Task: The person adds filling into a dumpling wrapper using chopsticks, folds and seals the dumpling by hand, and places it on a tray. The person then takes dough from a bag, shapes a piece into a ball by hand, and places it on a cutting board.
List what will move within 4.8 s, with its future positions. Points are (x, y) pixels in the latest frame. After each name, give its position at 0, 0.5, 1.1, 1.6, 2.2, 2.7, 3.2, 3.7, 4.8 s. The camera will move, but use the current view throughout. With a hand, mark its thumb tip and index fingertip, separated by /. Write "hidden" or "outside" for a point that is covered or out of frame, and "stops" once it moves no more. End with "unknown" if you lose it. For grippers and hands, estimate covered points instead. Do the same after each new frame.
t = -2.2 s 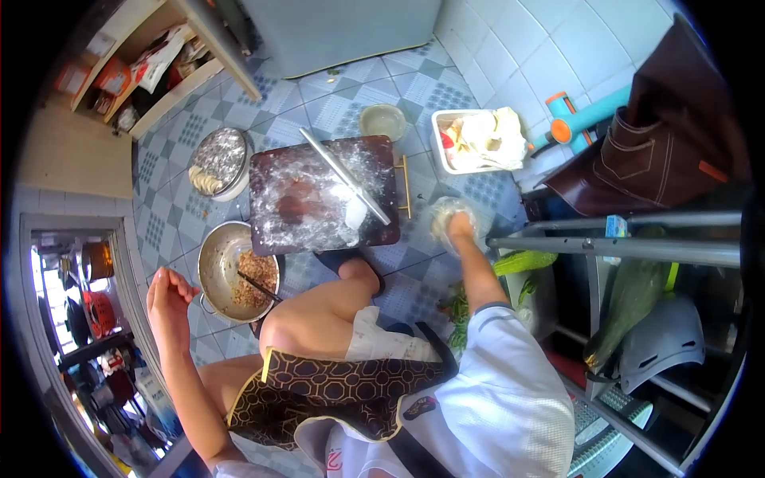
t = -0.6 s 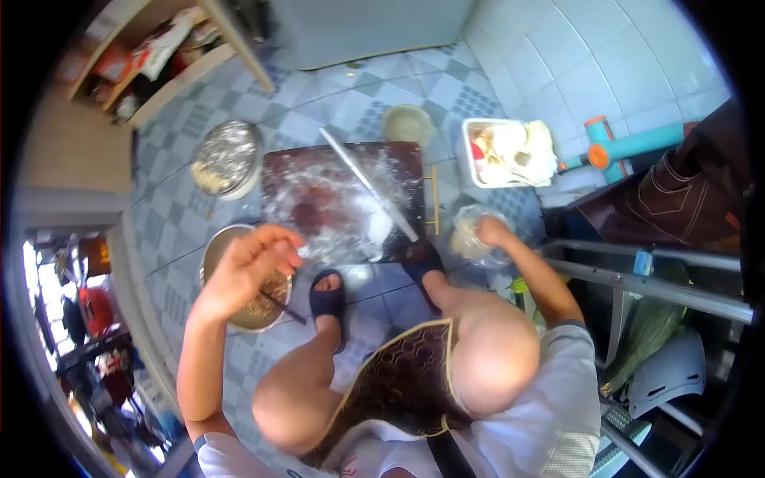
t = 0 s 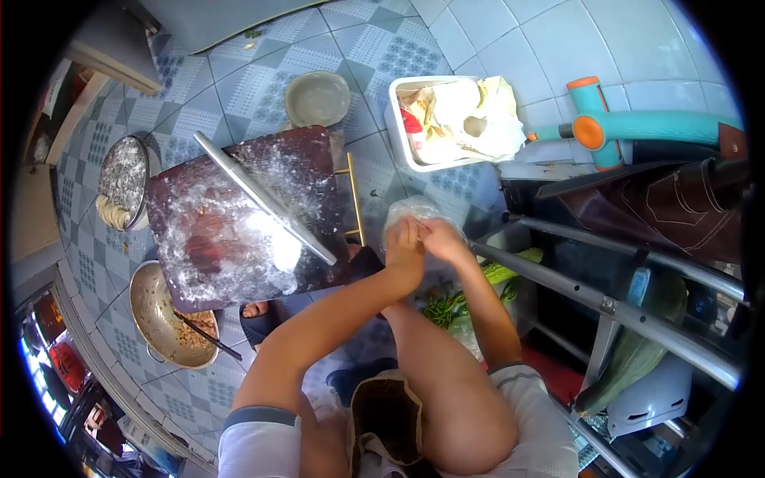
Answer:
small piece of dough: hidden (429, 229) outside hidden hidden hidden hidden hidden hidden
clear plastic bag of dough: (415, 220) (410, 224) (397, 327) stops
right hand: (417, 227)/(419, 231) (433, 225)/(432, 238) unknown

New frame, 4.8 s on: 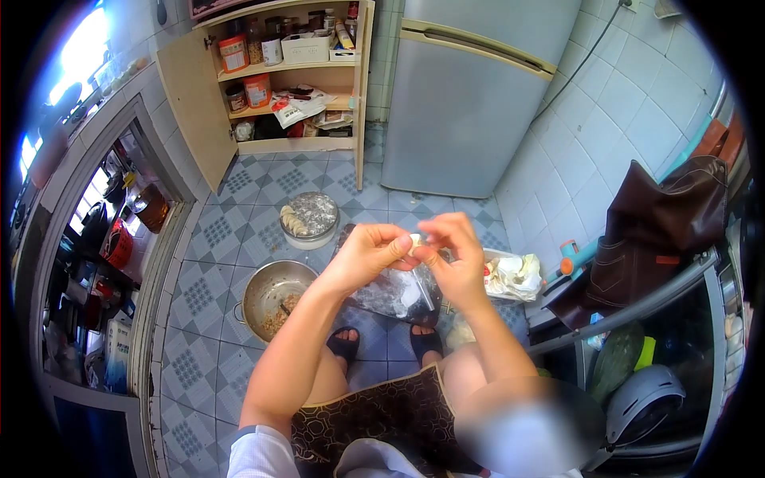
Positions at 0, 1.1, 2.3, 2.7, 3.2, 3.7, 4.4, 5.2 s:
small piece of dough: (415, 243) (415, 240) (412, 238) (412, 239) (417, 238) (414, 242) (392, 251) hidden
left hand: (411, 236)/(416, 246) (408, 226)/(421, 240) (406, 225)/(415, 232) (402, 222)/(416, 230) (407, 225)/(422, 241) (404, 222)/(417, 247) (379, 211)/(425, 211) (397, 221)/(440, 217)
right hand: (419, 239)/(429, 231) (418, 238)/(429, 234) (421, 240)/(427, 242) (423, 240)/(428, 245) (423, 246)/(434, 250) (418, 253)/(430, 251) (403, 261)/(400, 247) (414, 212)/(413, 194)

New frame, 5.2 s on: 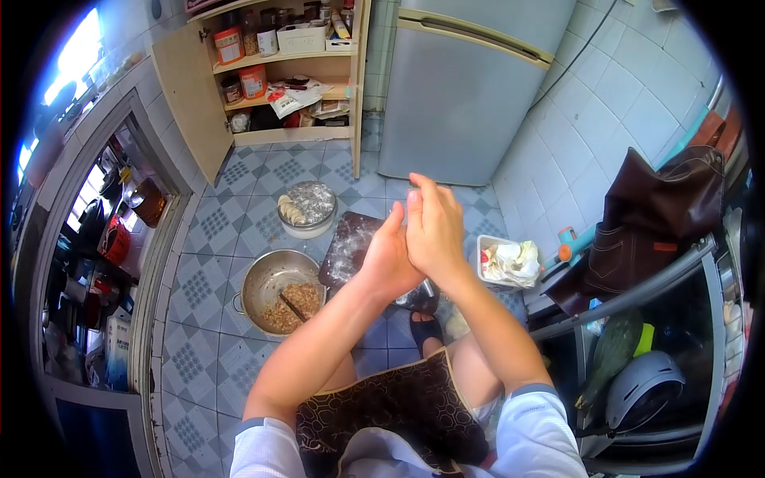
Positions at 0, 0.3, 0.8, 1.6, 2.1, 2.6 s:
left hand: (398, 204)/(441, 200) (393, 205)/(440, 203) (390, 198)/(459, 218) (383, 205)/(457, 222) (366, 197)/(433, 216) (352, 195)/(365, 199)
right hand: (415, 194)/(414, 177) (413, 196)/(415, 181) (454, 185)/(436, 177) (437, 203)/(427, 194) (413, 268)/(414, 250) (419, 265)/(420, 253)

